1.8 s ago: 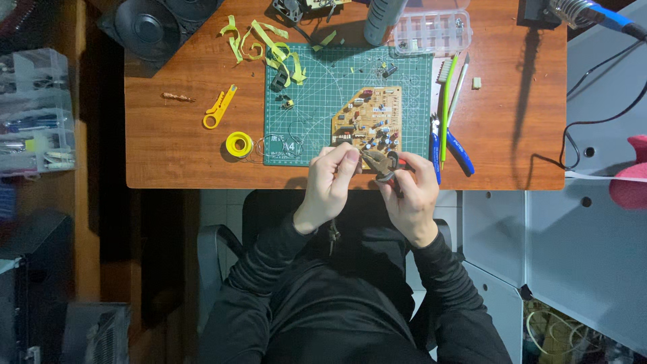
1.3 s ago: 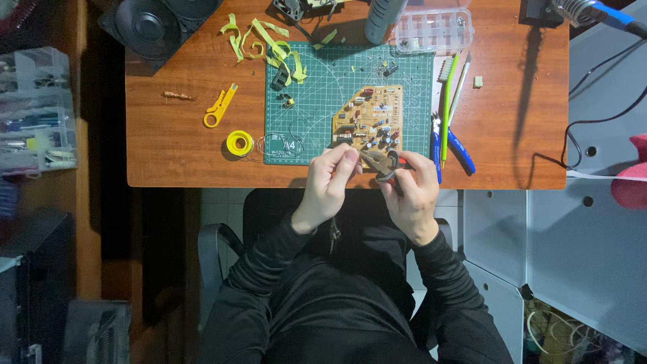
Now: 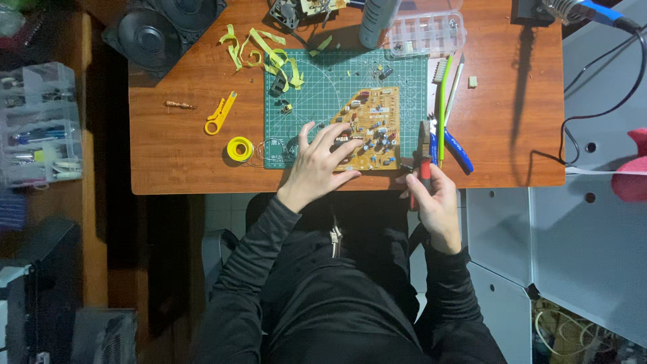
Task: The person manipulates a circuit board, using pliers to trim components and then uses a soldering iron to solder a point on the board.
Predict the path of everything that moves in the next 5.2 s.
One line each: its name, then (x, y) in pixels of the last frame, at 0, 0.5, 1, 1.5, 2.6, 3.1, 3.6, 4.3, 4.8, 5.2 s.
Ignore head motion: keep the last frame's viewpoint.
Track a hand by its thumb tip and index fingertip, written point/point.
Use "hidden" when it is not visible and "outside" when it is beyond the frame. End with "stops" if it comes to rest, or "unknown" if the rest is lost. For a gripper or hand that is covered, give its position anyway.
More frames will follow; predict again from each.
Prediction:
tan and green circuit board: (368, 130) (378, 112) (372, 113) (372, 107) (364, 107) (371, 109) (372, 114) (374, 123) (382, 129) (380, 132)
red and grey handled pliers: (424, 162) (458, 177) (396, 173) (391, 165) (391, 164) (391, 165) (392, 169) (491, 118) stops
silver craft knife: (456, 85) (456, 85) (456, 85) (456, 85) (456, 85) (456, 85) (456, 85) (456, 85) (456, 85) (469, 80)
left hand: (360, 174)/(361, 143) (357, 180)/(355, 153) (340, 159)/(345, 139) (351, 160)/(353, 139) (336, 150)/(343, 126) (350, 160)/(353, 138) (354, 162)/(355, 142) (350, 165)/(344, 130) (357, 170)/(352, 129) (364, 174)/(361, 133)
right hand: (407, 175)/(408, 180) (432, 203)/(431, 191) (406, 200)/(395, 185) (411, 196)/(399, 174) (400, 186)/(400, 184) (407, 187)/(402, 176) (404, 191)/(404, 186) (482, 143)/(498, 139) (456, 100)/(477, 89) (465, 92)/(478, 71)

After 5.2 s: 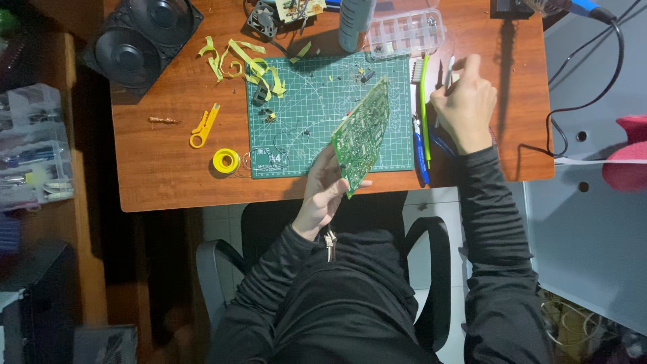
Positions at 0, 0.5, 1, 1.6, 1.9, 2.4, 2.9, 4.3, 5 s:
tan and green circuit board: (361, 136) (342, 132) (339, 124) (341, 125) (345, 126) (339, 126) (335, 125) (359, 141) (358, 141)
silver craft knife: (449, 79) (436, 121) (359, 174) (351, 177) (350, 175) (347, 173) (346, 175) (334, 165) (333, 165)
left hand: (347, 180)/(342, 138) (341, 173)/(339, 142) (332, 164)/(338, 132) (332, 160)/(336, 129) (332, 162)/(336, 131) (335, 159)/(334, 124) (337, 164)/(332, 130) (312, 158)/(331, 144) (313, 160)/(326, 142)
right hand: (448, 90)/(459, 68) (429, 122)/(430, 113) (366, 189)/(355, 164) (359, 192)/(349, 169) (361, 191)/(350, 167) (356, 191)/(349, 165) (352, 190)/(347, 164) (352, 186)/(341, 166) (352, 187)/(340, 166)

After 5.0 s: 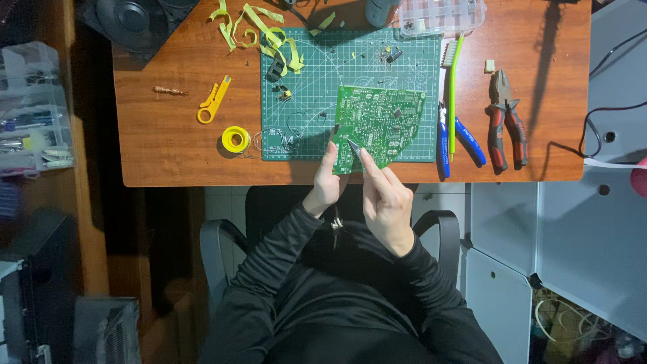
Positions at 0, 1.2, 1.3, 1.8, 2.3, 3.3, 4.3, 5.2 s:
tan and green circuit board: (378, 126) (370, 122) (370, 123) (377, 125) (371, 121) (378, 120) (386, 114) (378, 117)
silver craft knife: (358, 153) (356, 156) (356, 156) (376, 154) (380, 164) (405, 183) (419, 99) (423, 99)
left hand: (329, 144)/(344, 125) (335, 150)/(347, 123) (334, 152)/(348, 124) (338, 152)/(349, 121) (347, 158)/(351, 118) (374, 186)/(353, 120) (386, 177)/(362, 119) (363, 163)/(393, 124)
right hand: (372, 177)/(362, 153) (369, 178)/(360, 156) (369, 178)/(360, 155) (383, 174)/(377, 152) (383, 176)/(379, 153) (407, 194)/(399, 181) (410, 116)/(421, 96) (411, 119)/(417, 106)

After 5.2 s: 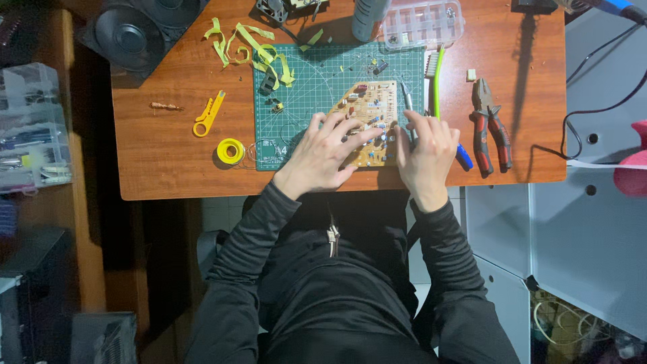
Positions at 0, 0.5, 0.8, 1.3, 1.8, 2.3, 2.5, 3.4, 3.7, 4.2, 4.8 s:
tiny black electronic component: (314, 124) (314, 124) (314, 124) (314, 124) hidden hidden hidden (385, 144) (386, 146) (380, 150) (372, 153)
left hand: (354, 169)/(380, 130) (303, 131)/(301, 106) (302, 140)/(299, 129) (308, 136)/(308, 123) (315, 128)/(316, 126) (361, 161)/(364, 158) (360, 161)/(366, 153) (355, 157)/(344, 131) (357, 155)/(328, 107) (362, 164)/(341, 121) (359, 162)/(332, 127)
right hand: (398, 126)/(404, 113) (404, 138)/(407, 132) (378, 160)/(391, 144) (377, 160)/(384, 155) (384, 157)/(388, 152) (358, 162)/(355, 155) (358, 163)/(359, 157) (388, 150)/(385, 147) (389, 150)/(387, 147) (383, 155)/(384, 152) (376, 155)/(374, 152)

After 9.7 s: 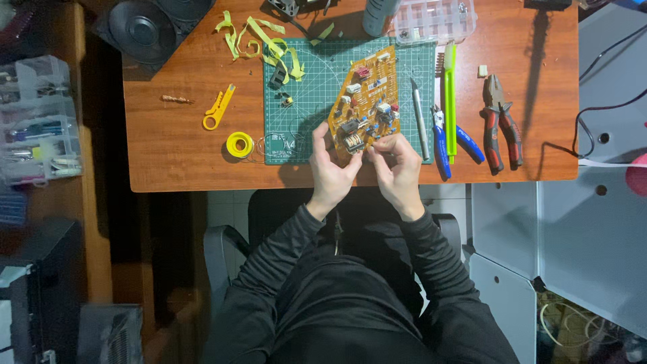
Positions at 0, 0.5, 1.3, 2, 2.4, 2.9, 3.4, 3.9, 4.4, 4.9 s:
right hand: (373, 147)/(375, 146) (371, 147)/(376, 148) (390, 138)/(383, 130) (384, 141)/(378, 131) (379, 142)/(374, 133) (377, 143)/(376, 139) (377, 145)/(376, 148) (376, 145)/(377, 149) (378, 147)/(376, 144) (375, 149)/(377, 135)

